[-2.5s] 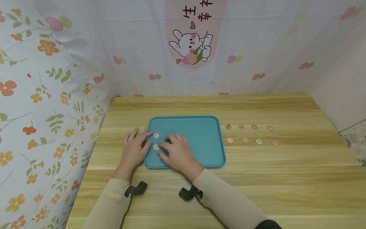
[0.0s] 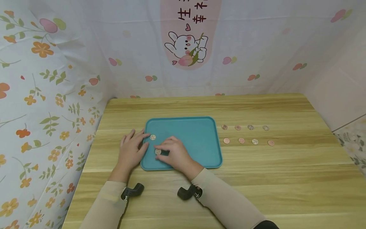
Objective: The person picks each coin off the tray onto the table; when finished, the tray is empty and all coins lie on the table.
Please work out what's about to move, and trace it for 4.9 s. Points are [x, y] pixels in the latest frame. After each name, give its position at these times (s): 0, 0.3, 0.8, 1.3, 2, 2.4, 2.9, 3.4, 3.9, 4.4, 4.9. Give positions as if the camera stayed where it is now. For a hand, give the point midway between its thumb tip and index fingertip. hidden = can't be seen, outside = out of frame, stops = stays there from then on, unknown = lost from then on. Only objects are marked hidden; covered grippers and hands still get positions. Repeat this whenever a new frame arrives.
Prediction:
silver coin: [158, 152] [161, 149] [184, 144] [222, 135] [268, 136] [289, 140] [289, 142] stops
right hand: [156, 153] [159, 149] [182, 145] [221, 135] [269, 135] [288, 139] [289, 140] [289, 141] [278, 135] [249, 126] [222, 127]

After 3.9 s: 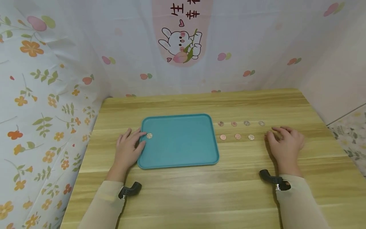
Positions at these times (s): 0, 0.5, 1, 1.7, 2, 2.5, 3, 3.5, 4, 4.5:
silver coin: [149, 135] [149, 135] [149, 135] [149, 135] [149, 135] [149, 135] [148, 135] [149, 141] [150, 142] [148, 146]
right hand: [274, 131] [245, 123] [218, 123] [201, 127] [187, 133] [162, 139] [151, 138] [150, 140] [150, 142] [146, 146]

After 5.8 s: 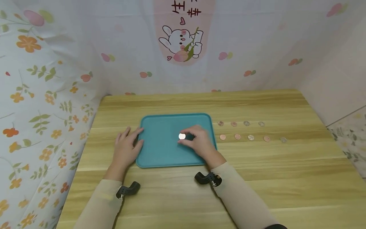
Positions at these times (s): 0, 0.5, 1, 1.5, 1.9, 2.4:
silver coin: [182, 136] [218, 122] [251, 119] [282, 123] [278, 124] [277, 123]
right hand: [181, 137] [219, 122] [253, 118] [282, 121] [280, 122] [278, 122]

